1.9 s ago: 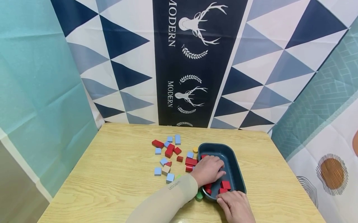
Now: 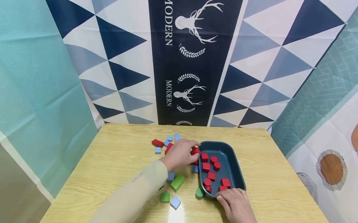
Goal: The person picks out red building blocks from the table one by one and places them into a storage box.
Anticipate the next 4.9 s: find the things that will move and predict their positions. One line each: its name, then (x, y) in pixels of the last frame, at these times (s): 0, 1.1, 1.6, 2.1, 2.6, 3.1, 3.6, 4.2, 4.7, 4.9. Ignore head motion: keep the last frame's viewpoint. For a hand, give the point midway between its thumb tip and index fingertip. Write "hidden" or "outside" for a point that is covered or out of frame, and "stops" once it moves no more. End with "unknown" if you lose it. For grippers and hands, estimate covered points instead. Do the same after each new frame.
red cylinder block: (195, 151) hidden hidden (206, 173) stops
long red rectangular block: (195, 162) (195, 162) (195, 162) (195, 162) (195, 161) (190, 163) (193, 149) (222, 176) (229, 178) (229, 179)
left hand: (205, 152) (215, 173) (216, 173) (201, 148) (199, 164) (193, 161) (198, 153) (226, 173) (229, 181) (229, 184)

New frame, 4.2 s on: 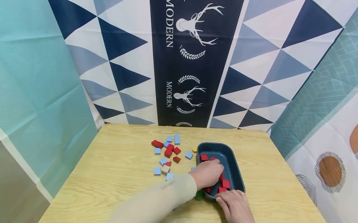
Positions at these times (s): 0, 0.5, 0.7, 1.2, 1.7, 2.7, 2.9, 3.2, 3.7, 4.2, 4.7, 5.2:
long red rectangular block: (222, 177) (229, 179) (228, 180) stops
small red block: (177, 159) (177, 159) (177, 159) (177, 159) (179, 158) (182, 157) (186, 158) (191, 159) (202, 161) (214, 163) (218, 171) (217, 175)
left hand: (226, 174) (229, 182) (228, 186) (225, 182) (193, 166) (187, 158) (188, 162) (186, 165) (186, 165) (220, 164) (223, 172) (223, 178)

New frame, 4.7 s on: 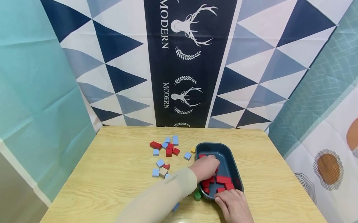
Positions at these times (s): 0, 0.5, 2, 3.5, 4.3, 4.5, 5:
red triangular block: (167, 167) (167, 167) hidden (220, 181) stops
left hand: (221, 172) (221, 178) (176, 169) (228, 184) stops

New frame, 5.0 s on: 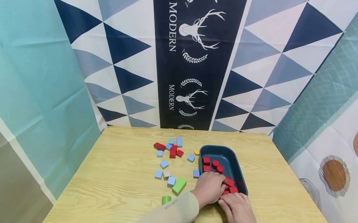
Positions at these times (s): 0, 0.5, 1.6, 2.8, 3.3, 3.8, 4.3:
long red block: (159, 147) (159, 147) (160, 149) (204, 156) hidden hidden hidden
left hand: (232, 185) (212, 163) (165, 151) (208, 156) (213, 161) (217, 164) (216, 163)

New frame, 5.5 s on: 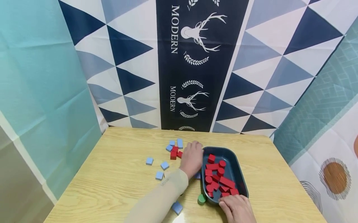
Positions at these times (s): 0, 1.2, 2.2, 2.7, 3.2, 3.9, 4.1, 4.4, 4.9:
long red block: (212, 167) (212, 167) (212, 167) (212, 167) (212, 167) (219, 173) (223, 175) stops
red cube block: (173, 155) (173, 155) hidden hidden hidden (213, 168) (216, 172) stops
left hand: (206, 150) (179, 155) (213, 157) (212, 158) (212, 159) (219, 168) (220, 170) (220, 168) (210, 152)

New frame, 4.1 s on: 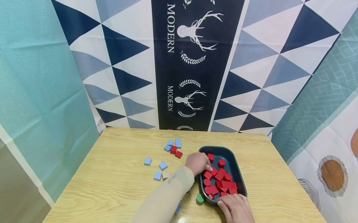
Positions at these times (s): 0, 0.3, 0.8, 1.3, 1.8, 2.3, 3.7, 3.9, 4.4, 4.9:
red cube block: (214, 171) (213, 171) (213, 171) (213, 171) (213, 171) (213, 171) (213, 171) (216, 173) (218, 174) (220, 176)
red cube block: (173, 150) (173, 150) (173, 150) (173, 150) (178, 146) (184, 143) (211, 166) (211, 165) hidden hidden
left hand: (218, 169) (218, 168) (208, 151) (172, 143) (179, 151) (190, 145) (215, 167) (216, 168) (219, 169) (218, 172)

